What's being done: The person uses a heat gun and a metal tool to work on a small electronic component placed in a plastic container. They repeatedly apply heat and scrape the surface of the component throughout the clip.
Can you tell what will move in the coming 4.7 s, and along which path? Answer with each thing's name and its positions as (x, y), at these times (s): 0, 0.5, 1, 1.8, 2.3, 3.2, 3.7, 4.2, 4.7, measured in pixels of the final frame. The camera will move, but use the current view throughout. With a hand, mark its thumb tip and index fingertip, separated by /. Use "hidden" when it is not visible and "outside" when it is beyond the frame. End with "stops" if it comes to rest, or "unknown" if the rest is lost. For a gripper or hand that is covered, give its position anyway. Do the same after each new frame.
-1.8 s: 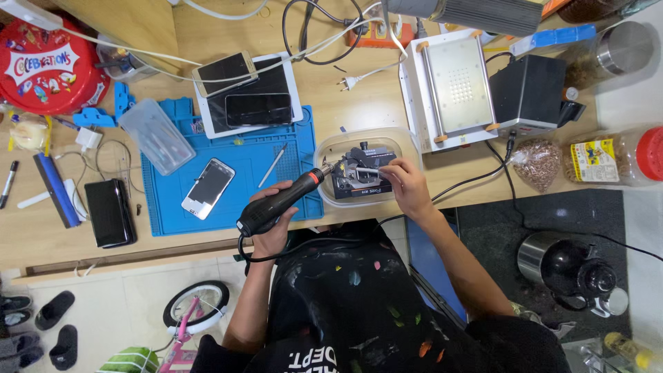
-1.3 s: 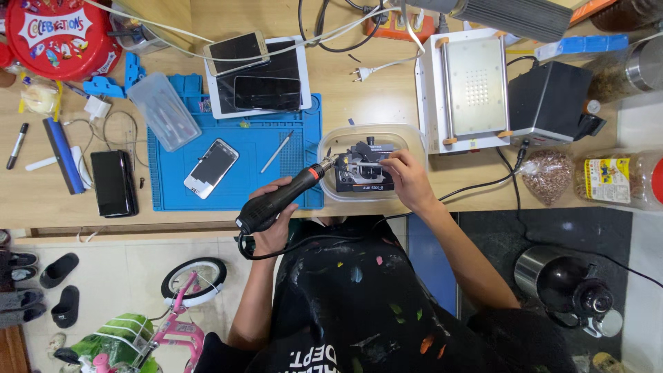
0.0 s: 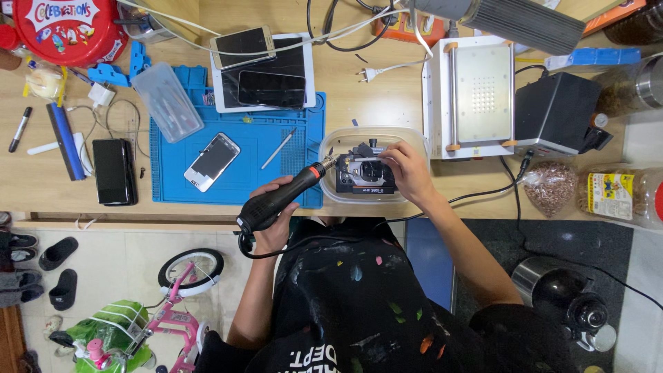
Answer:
thin metal scraping tool: (368, 159) (363, 155) (361, 148) (354, 145) (358, 147) (356, 151) stops
left hand: (301, 204)/(279, 186) (301, 203)/(279, 186) (298, 210)/(276, 192) (296, 210)/(272, 194) stops
right hand: (386, 161)/(383, 157) (385, 152)/(375, 150) (378, 143)/(372, 139) (371, 142)/(366, 138) (373, 141)/(370, 140) (372, 150)/(370, 146) (371, 151)/(363, 147) (366, 149)/(364, 147) (364, 145)/(360, 143)

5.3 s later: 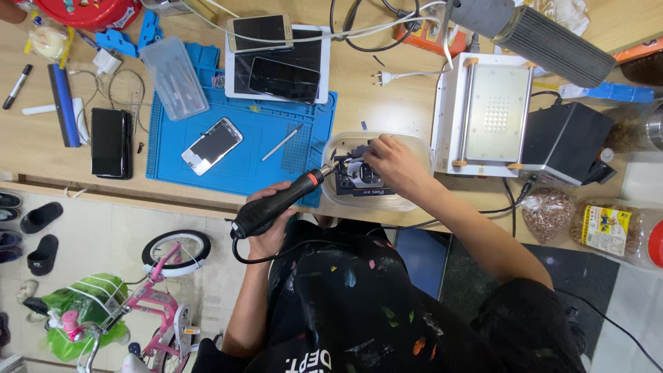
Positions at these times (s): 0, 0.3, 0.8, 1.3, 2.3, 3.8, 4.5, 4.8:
thin metal scraping tool: (356, 161) (359, 157) (358, 159) (364, 163) (355, 156) (362, 171) (373, 180) (376, 183)
right hand: (377, 167)/(368, 159) (374, 156)/(370, 153) (375, 155)/(369, 152) (378, 166)/(374, 158) (368, 153)/(364, 150) (371, 181)/(370, 174) (387, 192)/(382, 181) (387, 194)/(385, 184)

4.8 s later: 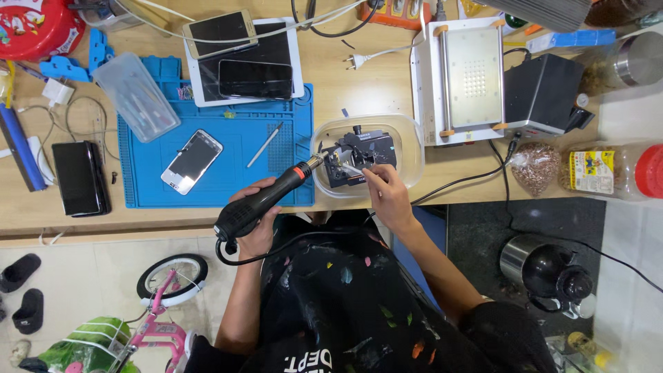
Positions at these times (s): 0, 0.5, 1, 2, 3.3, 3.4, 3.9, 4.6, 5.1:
black heat gun with red ring: (266, 199) (270, 194) (270, 192) (278, 187) (280, 186) stops
thin metal scraping tool: (355, 170) (360, 168) (361, 168) (368, 167) (365, 169) (365, 169) (364, 170) (363, 168) (369, 164)
left hand: (282, 205)/(258, 189) (287, 203)/(262, 184) (287, 203)/(261, 183) (294, 199)/(271, 178) (297, 197)/(273, 176) (297, 197)/(274, 175) stops
right hand: (368, 179)/(364, 170) (371, 181)/(368, 170) (374, 179)/(369, 169) (378, 181)/(378, 169) (369, 185)/(372, 173) (370, 186)/(373, 174) (367, 184)/(371, 177) (365, 181)/(368, 175) (375, 179)/(377, 168)

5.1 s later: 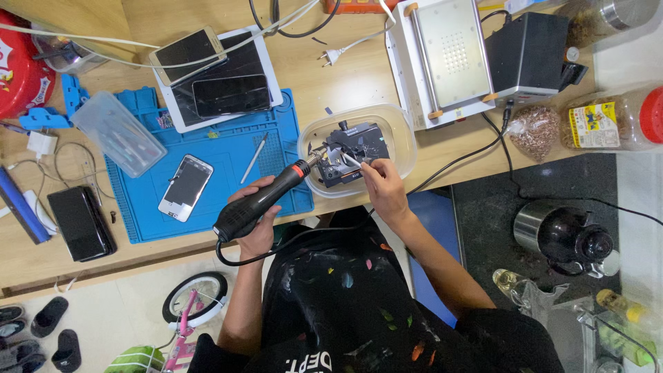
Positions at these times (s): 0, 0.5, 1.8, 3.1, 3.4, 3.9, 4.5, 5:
thin metal scraping tool: (353, 161) (351, 169) (346, 170) (345, 166) (347, 169) (356, 166) (352, 163) (361, 144)
right hand: (363, 174)/(363, 163) (361, 182)/(361, 173) (354, 183)/(356, 175) (355, 172)/(356, 174) (352, 178)/(354, 173) (363, 174)/(366, 170) (360, 170)/(361, 168) (371, 149)/(374, 146)

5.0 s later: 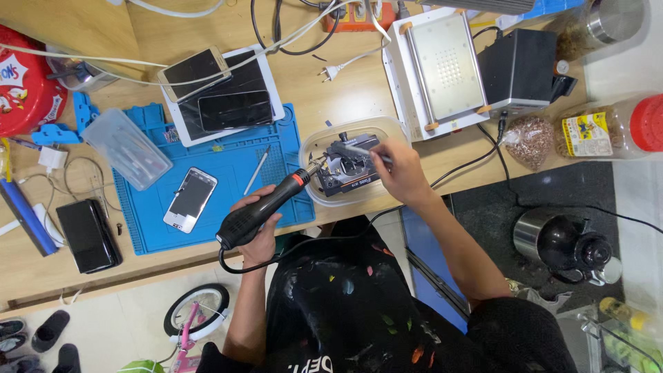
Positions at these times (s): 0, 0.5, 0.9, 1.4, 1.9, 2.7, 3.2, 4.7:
thin metal scraping tool: (363, 151) (352, 170) (356, 173) (345, 179) (348, 179) (348, 176) stops
left hand: (284, 214)/(258, 197) (286, 214)/(261, 196) (287, 214)/(262, 196) (289, 212)/(263, 193) (292, 210)/(267, 190) (288, 207)/(265, 187) (291, 208)/(268, 188) (282, 206)/(256, 189)
right hand: (373, 155)/(375, 153) (360, 179)/(361, 174) (365, 180)/(366, 176) (348, 194)/(352, 193) (349, 193)/(353, 194) (351, 189)/(356, 191) (350, 189)/(356, 192) (348, 182)/(350, 179)

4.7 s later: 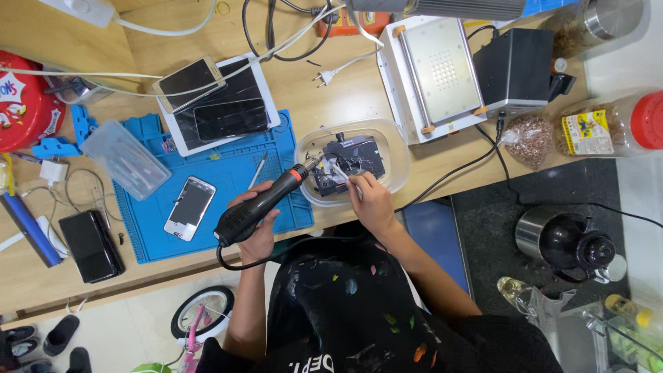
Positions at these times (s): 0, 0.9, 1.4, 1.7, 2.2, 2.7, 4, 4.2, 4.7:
thin metal scraping tool: (344, 175) (342, 169) (364, 155) (342, 171) (353, 164) (363, 160) (358, 163) (365, 157) (371, 169)
right hand: (348, 183)/(350, 180) (346, 174)/(348, 171) (371, 163)/(373, 162) (350, 173)/(351, 172) (359, 170)/(362, 170) (374, 167)/(373, 167) (368, 168)/(369, 164) (375, 162)/(376, 159) (381, 174)/(382, 173)

